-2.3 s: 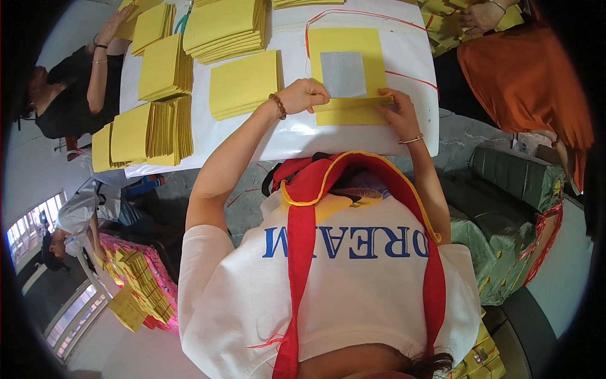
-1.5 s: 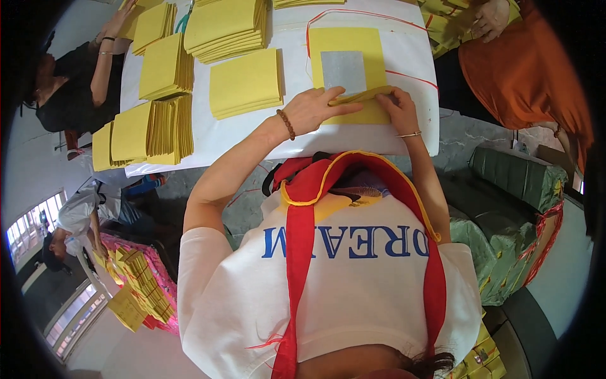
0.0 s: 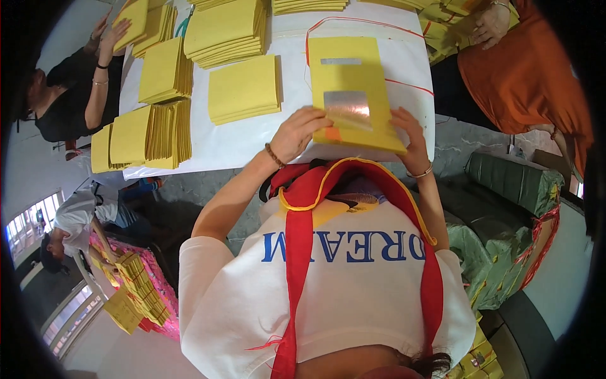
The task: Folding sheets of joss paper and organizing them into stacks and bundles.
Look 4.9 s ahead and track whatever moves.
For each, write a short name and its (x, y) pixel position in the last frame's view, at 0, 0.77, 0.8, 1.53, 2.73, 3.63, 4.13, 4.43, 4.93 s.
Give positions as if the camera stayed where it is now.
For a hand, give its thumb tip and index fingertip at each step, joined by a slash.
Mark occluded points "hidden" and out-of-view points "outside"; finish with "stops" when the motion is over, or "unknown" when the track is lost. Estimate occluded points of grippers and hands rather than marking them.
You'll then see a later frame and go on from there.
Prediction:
thin sheaf of yellow joss paper: (354, 109) (342, 102) (343, 102) (343, 98) (345, 98) (246, 85) (246, 86) (242, 83) (242, 83)
thin sheaf of yellow joss paper: (345, 51) (345, 51) (345, 51) (345, 51) (345, 51) (345, 51) (345, 51) (345, 51) (348, 86)
left hand: (316, 131)/(328, 121) (313, 105)/(309, 106) (313, 104)/(308, 106) (341, 124)/(344, 100) (348, 123)/(355, 104) (243, 106)/(249, 85) (259, 112)/(249, 85) (296, 101)/(296, 85) (315, 113)/(313, 94)
right hand: (389, 138)/(391, 123) (372, 107)/(378, 94) (371, 107)/(377, 94) (370, 108)/(376, 93) (386, 117)/(388, 100) (386, 113)/(387, 101) (388, 111)/(388, 100) (389, 103)/(389, 91) (381, 99)/(384, 82)

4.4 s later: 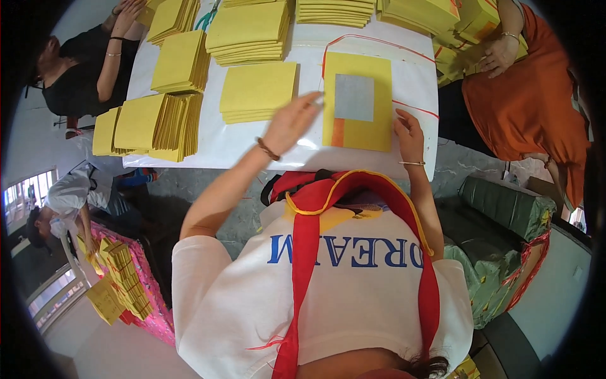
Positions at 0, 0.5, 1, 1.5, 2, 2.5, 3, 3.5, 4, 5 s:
thin sheaf of yellow joss paper: (357, 100) (360, 102) (360, 116) (360, 119) (363, 117) (361, 113) (356, 129) (356, 116) stops
left hand: (308, 110)/(309, 95) (323, 124)/(323, 105) (320, 136)/(343, 127) (334, 151)/(355, 129) (333, 131)/(348, 108) (326, 132)/(344, 124) (329, 148)/(336, 137) (331, 115)/(327, 115) (329, 114)/(322, 117) (359, 136)/(367, 111)
right hand: (395, 120)/(396, 109) (387, 117)/(392, 101) (405, 125)/(402, 116) (395, 124)/(394, 109) (391, 132)/(386, 119) (405, 124)/(400, 112) (381, 157)/(381, 141) (380, 128)/(391, 111) (376, 130)/(384, 114) (357, 139)/(370, 117)

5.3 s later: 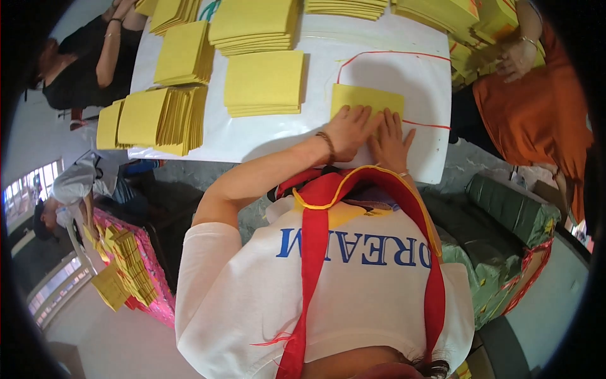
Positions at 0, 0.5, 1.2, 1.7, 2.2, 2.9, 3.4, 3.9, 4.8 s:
thin sheaf of yellow joss paper: (367, 106) (388, 113) (265, 77) (265, 78) (258, 84) (252, 79) (246, 77) (250, 74) (236, 66)
small stack of folded yellow joss paper: (264, 85) (264, 85) (264, 85) (264, 87) (258, 89) (251, 81) (245, 79) (249, 77) (236, 66)
left hand: (358, 140)/(380, 115) (358, 113)/(377, 96) (259, 96)/(270, 73) (260, 92)/(244, 70) (245, 91)/(242, 87) (239, 95)/(225, 76) (240, 89)/(228, 67) (249, 84)/(246, 69) (400, 51)/(406, 45)
right hand: (375, 133)/(383, 114) (403, 127)/(406, 111) (388, 137)/(393, 118) (286, 91)/(298, 70) (291, 98)/(307, 64) (284, 92)/(293, 72) (268, 94)/(287, 65) (329, 91)/(346, 71) outside

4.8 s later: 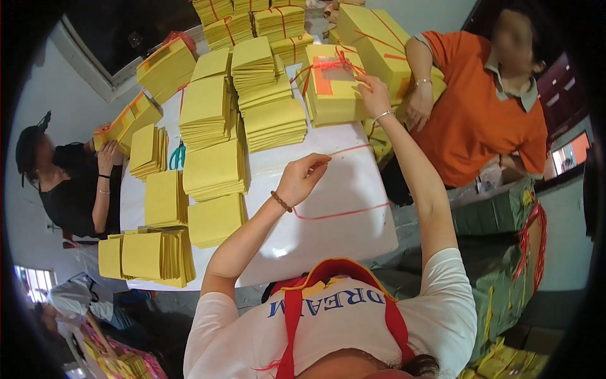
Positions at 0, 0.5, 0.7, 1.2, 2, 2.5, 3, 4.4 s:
knotted red plastic ribbon: (336, 65) (324, 66) (344, 59) (319, 39) (335, 64) (348, 61) (342, 35) (289, 79)
left hand: (322, 168)/(325, 160) (327, 114)/(330, 110) (320, 71)/(318, 60) (309, 48)/(307, 52) (291, 47)/(283, 34) (322, 79)/(315, 64) (288, 47)/(283, 36) (322, 52)/(304, 44)
right hand: (356, 86)/(356, 78) (337, 53)/(342, 51) (348, 22)/(344, 23) (349, 31)/(349, 25) (399, 85)/(393, 87) (415, 71)/(409, 72) (394, 40)/(398, 46) (357, 55)/(359, 53)

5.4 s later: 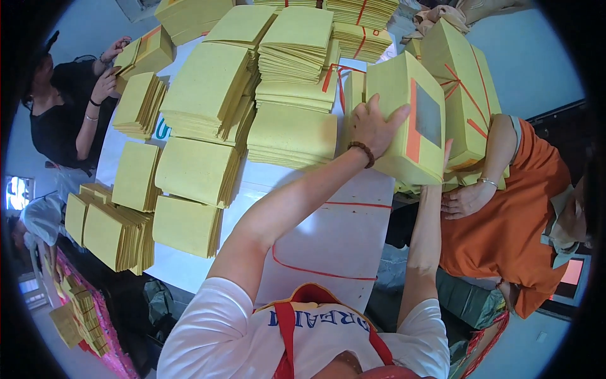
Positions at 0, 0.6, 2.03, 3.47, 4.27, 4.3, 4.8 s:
thick stack of silver-foiled yellow joss paper: (409, 118) (402, 112) (421, 183) (321, 271) (320, 297) stops
left hand: (405, 111)/(373, 98) (378, 105)/(360, 99) (362, 153)/(367, 152) (266, 228)/(295, 211) (291, 328)/(319, 316) (292, 328)/(319, 314) (297, 327)/(317, 304)
right hand: (449, 138)/(428, 123) (449, 123)/(429, 110) unknown

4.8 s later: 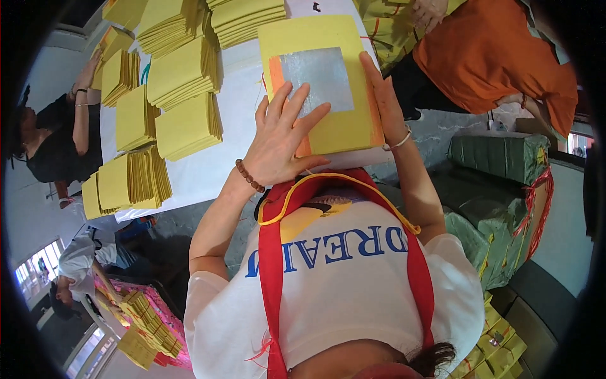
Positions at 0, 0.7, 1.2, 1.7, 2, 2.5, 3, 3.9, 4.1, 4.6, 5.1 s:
left hand: (322, 160)/(324, 109) (323, 160)/(321, 112) (312, 150)/(314, 133) (304, 122)/(303, 125) (302, 119)/(303, 123) (302, 116)/(302, 120) (304, 118)/(306, 121) (305, 151)/(322, 127) (298, 162)/(321, 130) (296, 153)/(316, 129) (295, 149)/(318, 137)
right hand: (385, 77)/(363, 54) (350, 129)/(342, 100) (365, 118)/(350, 104) (394, 122)/(355, 107) (395, 117)/(354, 95) (368, 127)/(353, 94) (365, 119)/(354, 101) (366, 111)/(358, 104) (366, 109)/(355, 94) (366, 108)/(362, 107) (397, 137)/(355, 90)

